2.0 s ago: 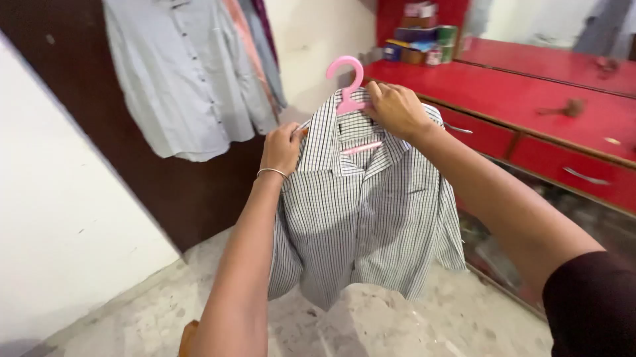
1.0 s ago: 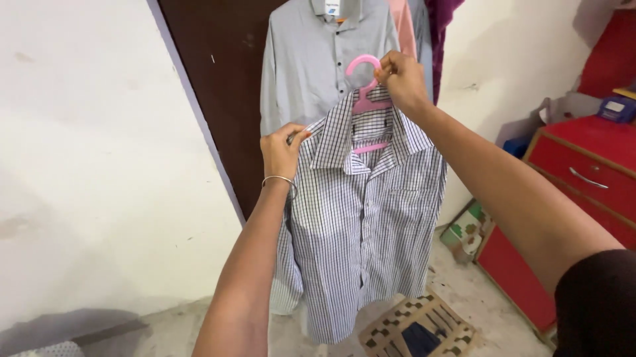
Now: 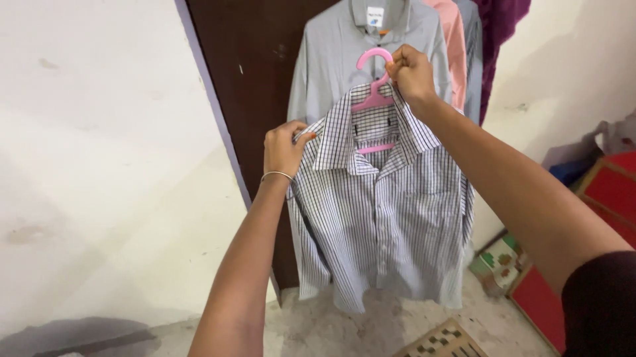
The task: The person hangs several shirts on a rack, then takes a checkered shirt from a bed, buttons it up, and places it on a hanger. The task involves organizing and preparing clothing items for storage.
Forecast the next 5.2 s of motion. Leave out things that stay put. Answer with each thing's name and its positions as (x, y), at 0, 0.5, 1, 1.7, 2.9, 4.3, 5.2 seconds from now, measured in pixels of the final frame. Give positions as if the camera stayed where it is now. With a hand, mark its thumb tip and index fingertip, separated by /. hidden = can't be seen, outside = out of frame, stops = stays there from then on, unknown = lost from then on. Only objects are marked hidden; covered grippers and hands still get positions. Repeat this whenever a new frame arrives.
white grid-check shirt on pink hanger: (380, 198) (359, 160) (353, 118) (354, 115) (350, 121) (355, 126) (338, 113)
left hand: (314, 133)/(308, 129) (296, 49)/(291, 45) outside (284, 2)/(280, 0) (277, 27)/(273, 25) (272, 59)/(265, 58) (288, 100)/(285, 100)
right hand: (387, 63)/(388, 66) outside outside outside (414, 18)/(410, 28) (439, 45)/(445, 38) (392, 98)/(403, 90)

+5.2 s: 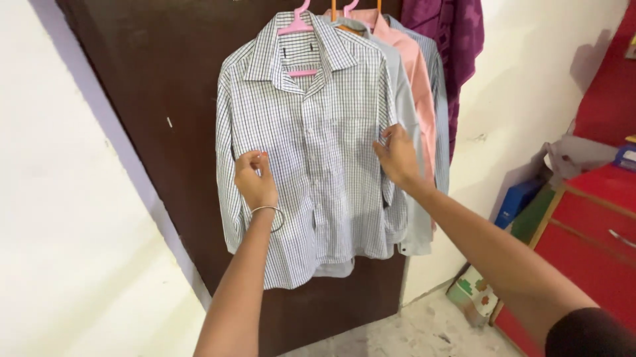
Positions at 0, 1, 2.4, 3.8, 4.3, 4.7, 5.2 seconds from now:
left hand: (264, 155)/(260, 156) (283, 303)/(286, 298) unknown
right hand: (377, 145)/(388, 136) (340, 271)/(352, 262) outside unknown

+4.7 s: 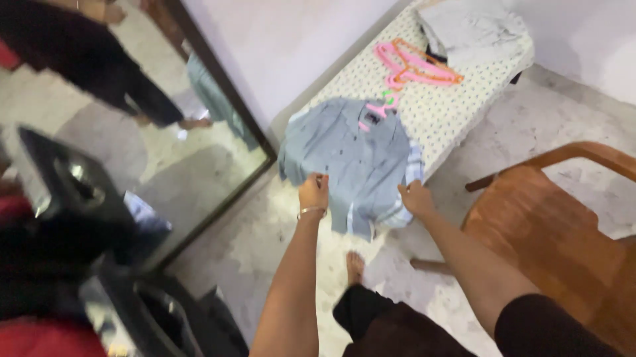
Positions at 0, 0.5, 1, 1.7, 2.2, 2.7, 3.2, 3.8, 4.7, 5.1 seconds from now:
grey-blue shirt on pink hanger: (348, 159) (348, 159) (348, 159) (341, 154) (334, 123) (315, 116) (284, 146) outside hidden hidden
left hand: (327, 177)/(323, 179) (358, 135)/(354, 138) (380, 132)/(381, 123) (376, 116)/(380, 111) (370, 92)/(376, 90) (371, 87)/(382, 81) (441, 138)/(460, 120) outside unknown
right hand: (397, 185)/(409, 187) (413, 161)/(422, 169) (414, 153)/(421, 155) (397, 115)/(399, 119) (387, 91)/(390, 91) (403, 90)/(404, 91) (493, 150)/(512, 137) unknown

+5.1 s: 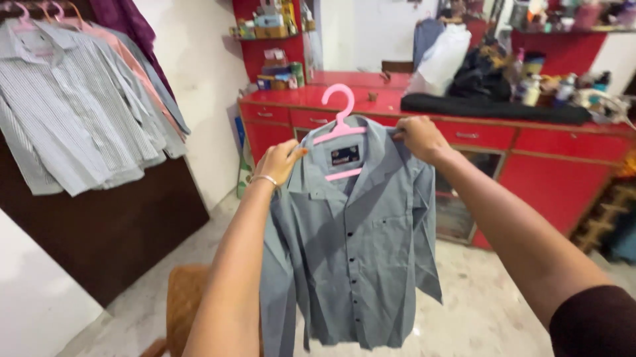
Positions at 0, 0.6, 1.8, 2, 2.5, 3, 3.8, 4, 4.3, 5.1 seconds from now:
grey-blue shirt on pink hanger: (350, 238) (282, 178) (157, 113) (140, 99) (98, 86) (79, 78) (73, 74) (79, 78) (86, 85) (86, 76)
left hand: (306, 148)/(295, 152) (227, 104)/(217, 101) (79, 55)/(66, 58) (50, 44)/(40, 48) outside outside outside outside outside outside
right hand: (399, 134)/(397, 131) (303, 88)/(301, 85) (153, 36)/(149, 36) (130, 22)/(130, 20) (95, 10)/(94, 10) (77, 2)/(79, 2) (74, 8)/(79, 8) (90, 12)/(98, 12) (101, 15)/(105, 17) (114, 20)/(117, 18)

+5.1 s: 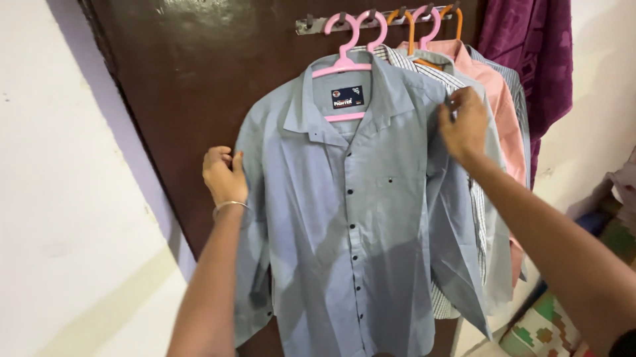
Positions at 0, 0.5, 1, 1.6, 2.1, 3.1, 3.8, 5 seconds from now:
grey-blue shirt on pink hanger: (351, 203) (293, 315) stops
left hand: (237, 154)/(230, 153) (245, 199)/(247, 203) (209, 312)/(212, 320) unknown
right hand: (444, 105)/(452, 101) (308, 173)/(314, 171) (258, 269)/(265, 264) outside unknown

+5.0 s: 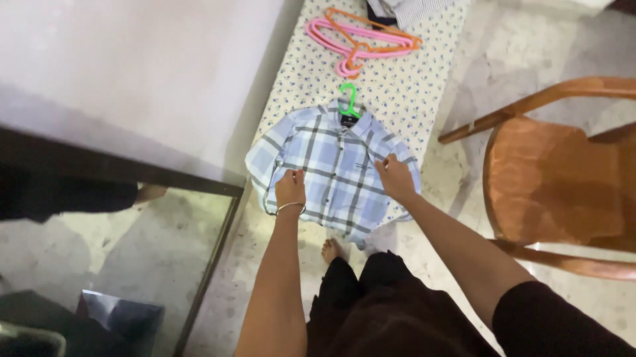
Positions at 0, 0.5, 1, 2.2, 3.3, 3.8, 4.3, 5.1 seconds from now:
blue plaid shirt on green hanger: (335, 171) (335, 171) (376, 176) (324, 195) outside outside outside outside
left hand: (300, 171)/(299, 177) (336, 134)/(331, 126) (376, 102)/(368, 89) (370, 163)/(368, 154) outside outside outside outside
right hand: (376, 163)/(385, 166) (391, 130)/(398, 129) (386, 99)/(393, 96) (359, 173)/(376, 161) outside outside outside outside

